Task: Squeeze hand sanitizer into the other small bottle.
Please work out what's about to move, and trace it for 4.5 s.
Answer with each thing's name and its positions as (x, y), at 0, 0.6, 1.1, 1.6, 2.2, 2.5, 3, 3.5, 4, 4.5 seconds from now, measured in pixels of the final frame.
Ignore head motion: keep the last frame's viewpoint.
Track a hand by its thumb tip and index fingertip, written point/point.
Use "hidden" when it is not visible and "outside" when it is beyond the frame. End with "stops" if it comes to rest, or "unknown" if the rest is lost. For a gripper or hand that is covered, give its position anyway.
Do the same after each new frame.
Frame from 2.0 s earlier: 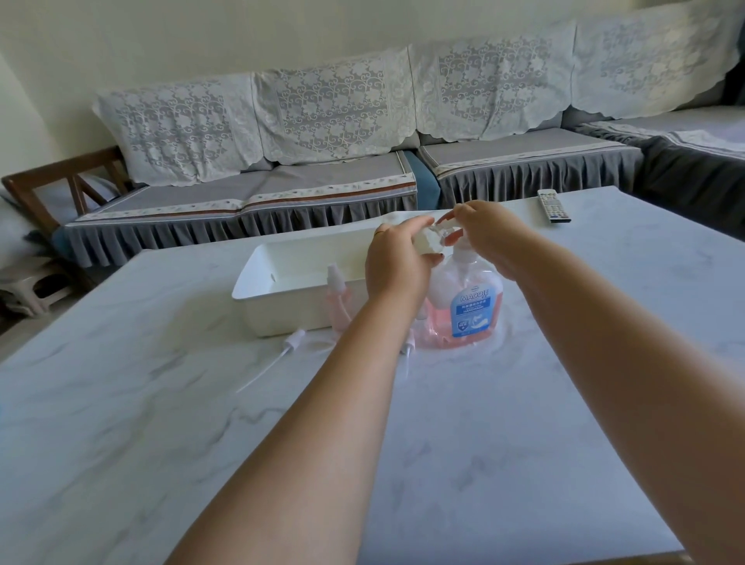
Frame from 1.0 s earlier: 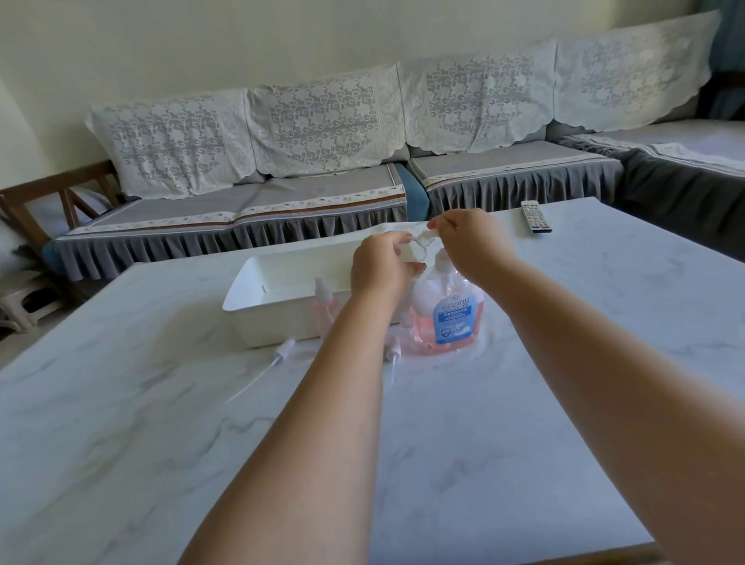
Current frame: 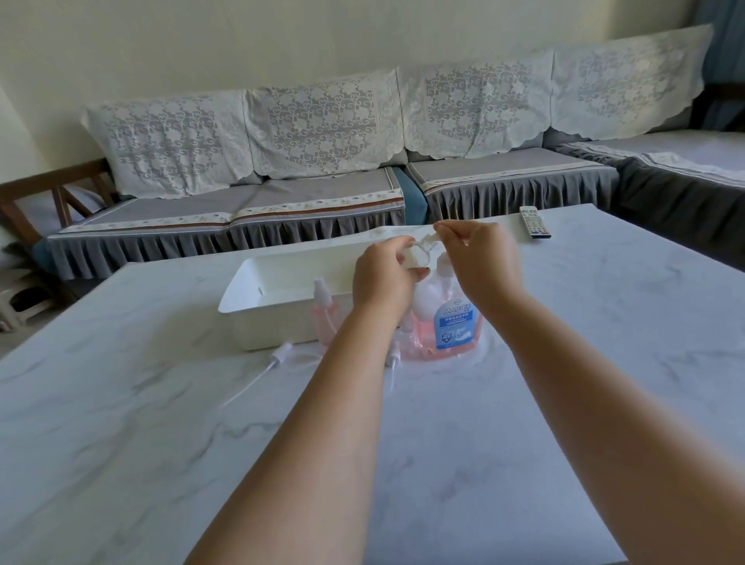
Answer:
small clear plastic bottle: (416, 254) (416, 253) (414, 257) (415, 264) (415, 255) (414, 259) (412, 264) (410, 259) (410, 258) (408, 268)
left hand: (423, 268)/(409, 236) (424, 267)/(410, 234) (420, 271)/(410, 240) (420, 277)/(414, 249) (423, 266)/(412, 236) (422, 272)/(411, 241) (423, 277)/(412, 242) (412, 273)/(405, 242) (415, 272)/(406, 242) (414, 280)/(409, 249)
right hand: (442, 223)/(438, 233) (446, 220)/(446, 234) (445, 228)/(437, 232) (448, 242)/(436, 241) (452, 241)/(441, 230) (449, 242)/(436, 234) (476, 270)/(441, 239) (477, 251)/(442, 225) (475, 246)/(441, 227) (473, 271)/(440, 242)

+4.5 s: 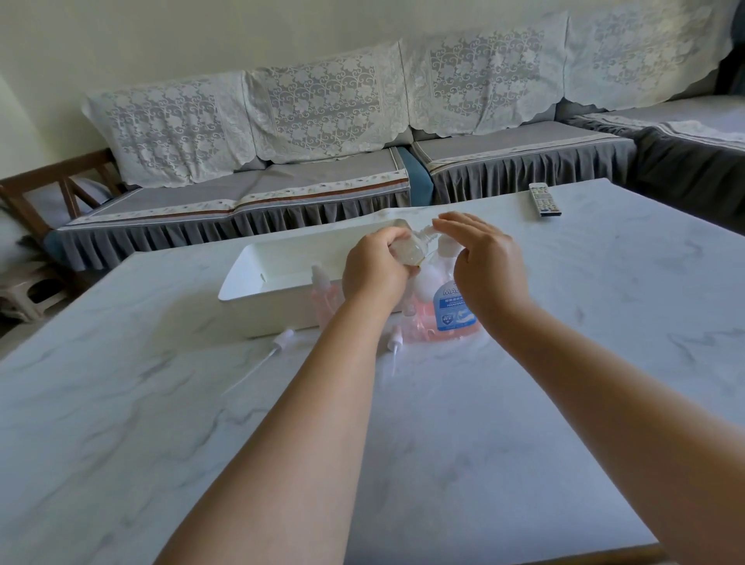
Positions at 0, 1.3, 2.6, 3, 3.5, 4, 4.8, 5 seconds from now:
left hand: (415, 262)/(409, 230) (417, 251)/(407, 217) (415, 259)/(408, 226) (415, 250)/(406, 214) (417, 252)/(408, 219) (416, 250)/(406, 215) stops
right hand: (476, 251)/(441, 221) (477, 230)/(440, 198) (479, 253)/(445, 215) (479, 232)/(445, 193) (476, 250)/(439, 212) (483, 229)/(445, 183) (477, 244)/(440, 201) (482, 234)/(449, 188)

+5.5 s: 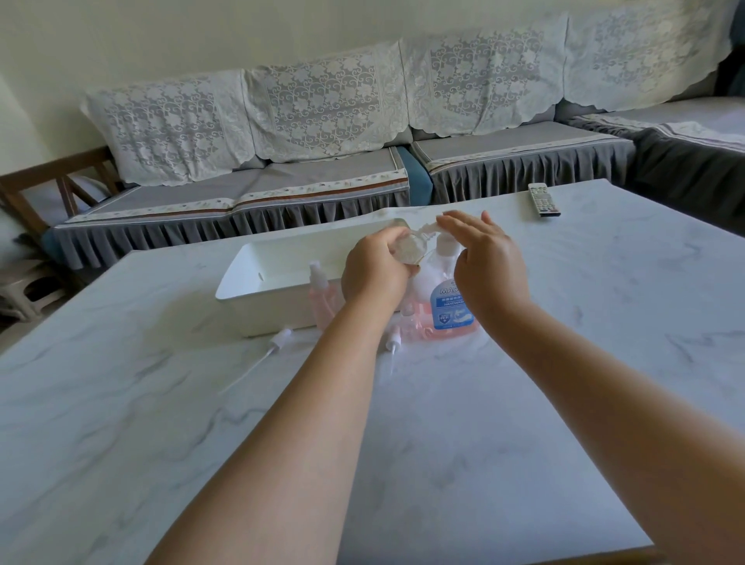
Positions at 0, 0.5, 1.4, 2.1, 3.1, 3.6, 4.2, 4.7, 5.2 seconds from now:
left hand: (412, 259)/(406, 227) (412, 249)/(404, 214) (413, 251)/(403, 213) (414, 251)/(402, 213) (416, 250)/(401, 212) (412, 260)/(405, 225) (414, 248)/(400, 212) (411, 257)/(403, 223) (413, 248)/(402, 211)
right hand: (480, 255)/(446, 219) (472, 233)/(440, 197) (469, 233)/(439, 196) (470, 236)/(441, 191) (473, 230)/(444, 185) (469, 256)/(438, 219) (467, 233)/(438, 196) (468, 253)/(438, 214) (468, 239)/(437, 203)

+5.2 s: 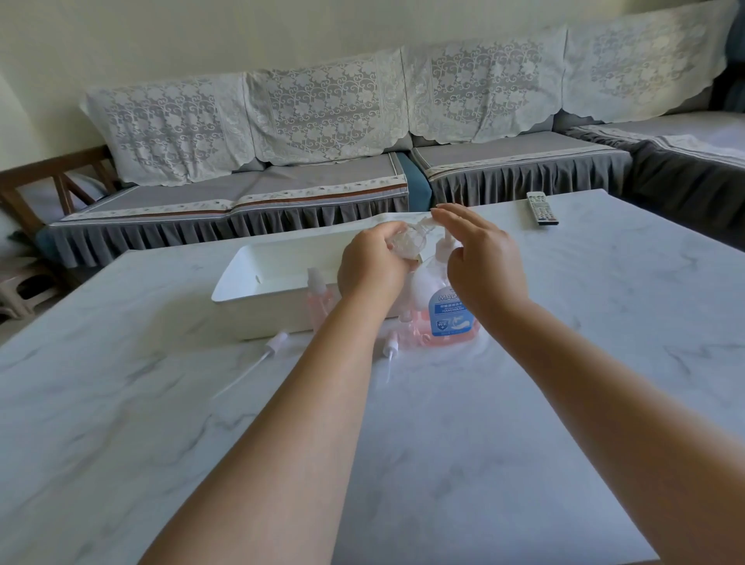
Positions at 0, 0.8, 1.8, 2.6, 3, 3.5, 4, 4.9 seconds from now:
left hand: (412, 254)/(402, 217) (416, 256)/(401, 220) (414, 256)/(402, 220) (413, 257)/(400, 220) (411, 265)/(402, 232) (412, 255)/(398, 218) (408, 263)/(404, 234) (410, 261)/(402, 228)
right hand: (468, 247)/(438, 210) (471, 235)/(445, 185) (476, 245)/(439, 204) (476, 244)/(444, 195) (472, 268)/(438, 227) (471, 247)/(442, 201) (467, 263)/(437, 219) (466, 254)/(432, 214)

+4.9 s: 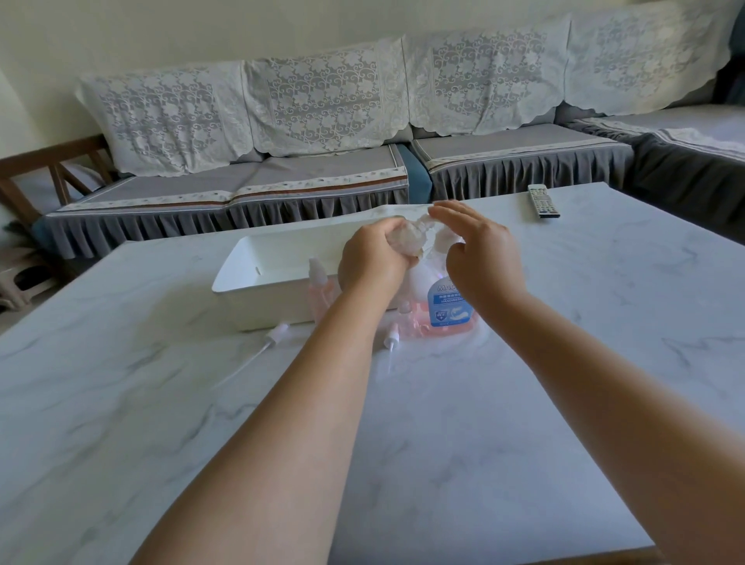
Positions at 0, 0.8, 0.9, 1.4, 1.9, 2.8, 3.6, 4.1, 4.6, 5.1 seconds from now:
right hand: (469, 245)/(434, 205) (471, 256)/(437, 215) (471, 247)/(436, 207) (479, 239)/(441, 201) (476, 236)/(440, 195) (475, 230)/(439, 192) (476, 242)/(440, 200) (474, 249)/(440, 206) (479, 238)/(445, 192) (479, 253)/(444, 215)

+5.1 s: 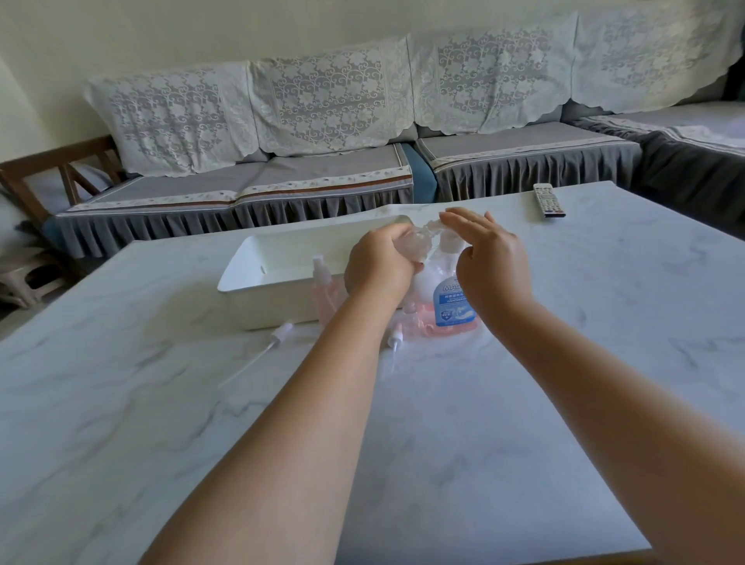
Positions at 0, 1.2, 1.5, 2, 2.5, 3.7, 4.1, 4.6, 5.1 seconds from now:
left hand: (413, 258)/(410, 223) (415, 246)/(408, 210) (415, 249)/(408, 210) (412, 250)/(411, 221) (413, 248)/(408, 214) (415, 253)/(411, 221) (413, 241)/(412, 217) (413, 248)/(406, 215) (411, 252)/(409, 218)
right hand: (482, 253)/(447, 215) (479, 235)/(440, 194) (479, 228)/(442, 194) (475, 235)/(440, 202) (475, 239)/(440, 204) (475, 240)/(438, 206) (477, 228)/(442, 195) (472, 233)/(440, 195) (475, 243)/(442, 208)

